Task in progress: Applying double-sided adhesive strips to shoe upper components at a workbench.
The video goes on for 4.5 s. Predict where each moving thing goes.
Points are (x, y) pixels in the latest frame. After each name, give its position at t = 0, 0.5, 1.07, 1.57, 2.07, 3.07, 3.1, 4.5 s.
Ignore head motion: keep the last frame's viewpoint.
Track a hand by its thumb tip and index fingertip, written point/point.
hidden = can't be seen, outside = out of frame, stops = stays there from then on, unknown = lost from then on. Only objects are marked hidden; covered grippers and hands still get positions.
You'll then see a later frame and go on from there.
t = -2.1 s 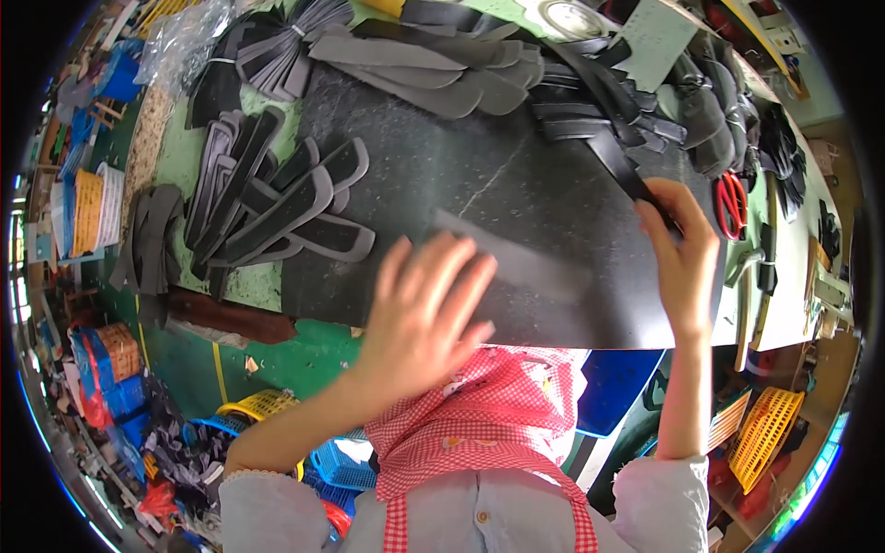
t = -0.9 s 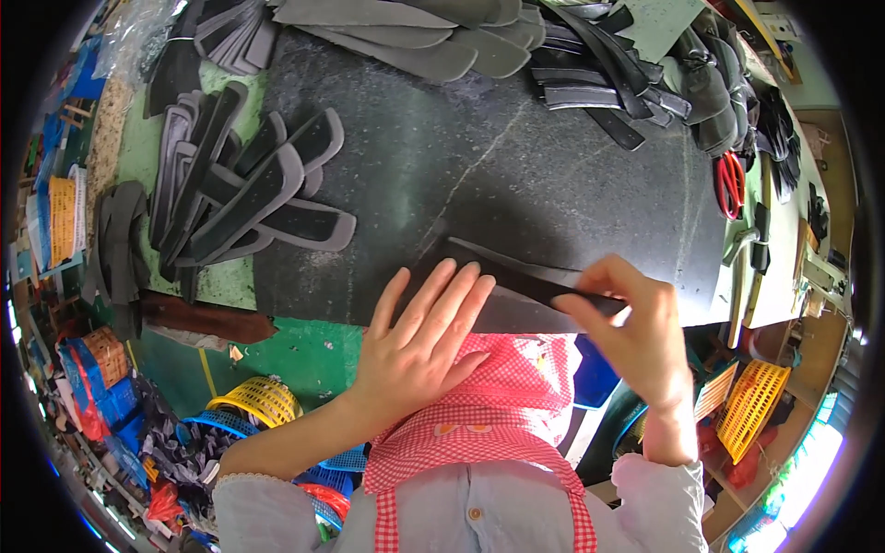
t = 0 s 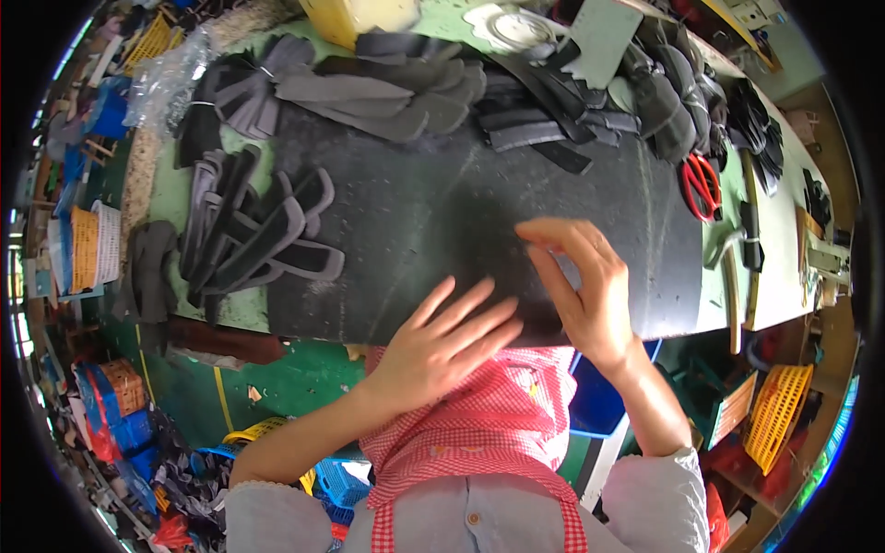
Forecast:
grey shoe upper piece: (484, 318) (276, 209) (261, 224) stops
black adhesive strip: (484, 318) (276, 209) (261, 224) stops
grey shoe upper piece: hidden hidden hidden hidden outside (451, 240) (451, 241) (468, 295)
pile of grey shoe upper pieces: (387, 94) (395, 145) (396, 143) (395, 144) (418, 131) stops
left hand: (480, 355)/(513, 327) (250, 247)/(254, 199) (418, 222)/(413, 177) (417, 210)/(401, 157) (419, 194)/(400, 143) (415, 247)/(421, 222) (410, 246)/(416, 223) (433, 369)/(434, 324)
right hand: (536, 257)/(529, 234) (460, 194)/(432, 170) (408, 122)/(419, 120) (400, 122)/(423, 104) outside/(540, 6) (411, 178)/(410, 184) (410, 180)/(409, 185) (628, 194)/(637, 185)

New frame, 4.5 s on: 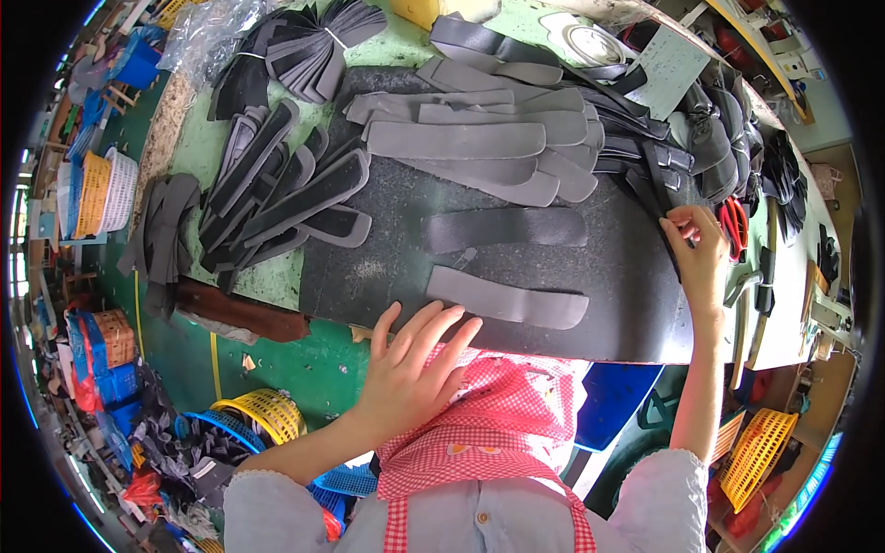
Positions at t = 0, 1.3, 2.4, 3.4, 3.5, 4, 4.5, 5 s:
grey shoe upper piece: (507, 299) (494, 296) (508, 304) (324, 214) stops
black adhesive strip: (655, 207) (490, 298) (502, 303) (324, 214) stops
grey shoe upper piece: (505, 228) (505, 228) (505, 228) (505, 228) (505, 228) (502, 290) (509, 287) (513, 292)
black adhesive strip: hidden (669, 201) (669, 201) (647, 223) (607, 267) (499, 296) (506, 293) (512, 293)
left hand: (461, 369)/(471, 324) (454, 364)/(479, 328) (474, 357)/(479, 292) (455, 342)/(481, 317) (461, 362)/(481, 318) (459, 363)/(477, 324) (467, 360)/(472, 302) (468, 351)/(472, 296)
right hand: (664, 223)/(674, 217) (492, 302)/(501, 294) (535, 375)/(557, 316) (668, 239)/(661, 249) (614, 271)/(615, 271) (494, 301)/(506, 295) (511, 302)/(528, 293) (555, 329)/(573, 315)

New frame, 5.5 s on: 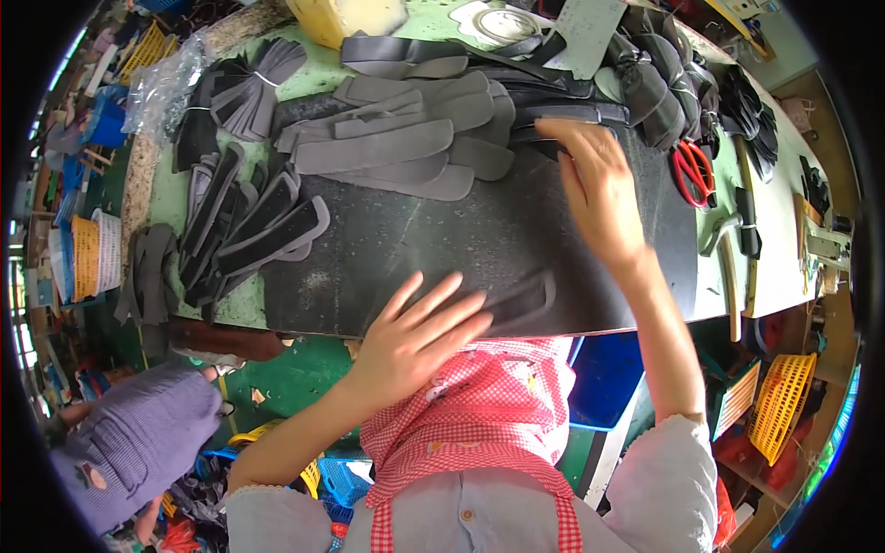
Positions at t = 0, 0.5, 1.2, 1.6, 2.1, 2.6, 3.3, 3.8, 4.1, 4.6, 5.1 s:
grey shoe upper piece: (487, 310) (289, 261) stops
black adhesive strip: (487, 310) (289, 261) stops
grey shoe upper piece: (373, 147) (388, 139) (405, 259) (441, 267) (436, 265) (459, 272) (466, 293) (272, 229) stops
black adhesive strip: hidden hidden (481, 163) (456, 273) (424, 265) (457, 272) (467, 293) (272, 229) stops
grey shoe upper piece: hidden hidden (427, 152) (427, 152) (427, 152) (427, 152) (427, 152) (443, 160) (454, 164) (374, 124) (441, 277)
black adhesive strip: hidden hidden hidden hidden hidden hidden hidden (592, 173) (539, 195) (502, 186) (570, 214)
pile of grey shoe upper pieces: (408, 134) (430, 120) (459, 127) stops
bunch of black adhesive strips: (567, 113) (596, 141) (605, 145) stops
left hand: (459, 348)/(481, 319) (401, 160)/(391, 124) (441, 279)/(441, 260) (432, 345)/(429, 292) (430, 348)/(426, 298) (430, 339)/(420, 277) (466, 353)/(485, 295) (439, 198)/(449, 151) (464, 200)/(473, 151) (303, 124)/(308, 118) (433, 358)/(436, 317)
right hand: (561, 160)/(544, 135) (636, 169)/(634, 155) (508, 183)/(505, 169) (471, 283)/(474, 269) (424, 263)/(435, 259) (522, 296)/(534, 299) (586, 202)/(576, 175) (594, 189)/(594, 177) (545, 219)/(547, 207) (544, 223)/(545, 210) (573, 236)/(566, 215)

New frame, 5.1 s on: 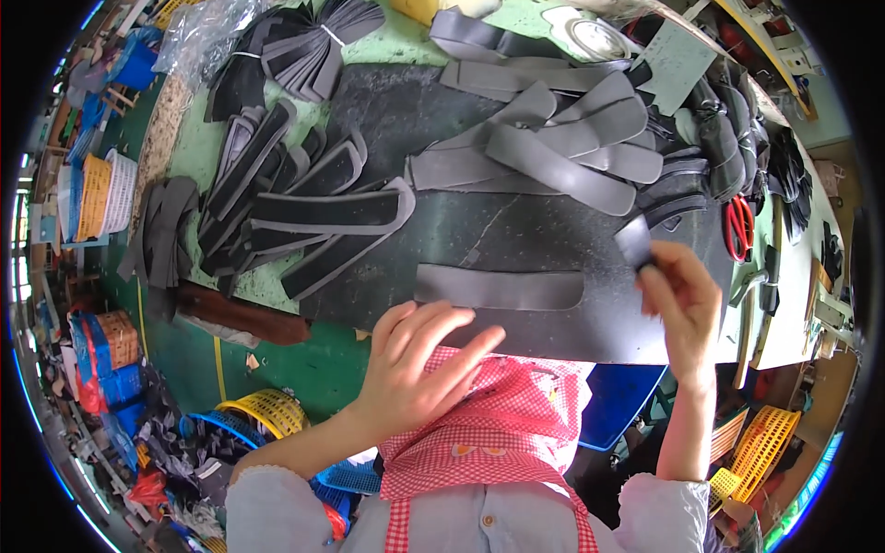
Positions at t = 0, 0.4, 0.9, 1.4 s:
black adhesive strip: (642, 253) (485, 294) (482, 294) (494, 299)
left hand: (475, 370)/(491, 331) (463, 373)/(467, 322) (451, 368)/(445, 308) (456, 355)/(459, 304)
right hand: (640, 275)/(637, 253) (458, 295)/(472, 289) (473, 306)/(487, 293) (562, 304)/(578, 299)

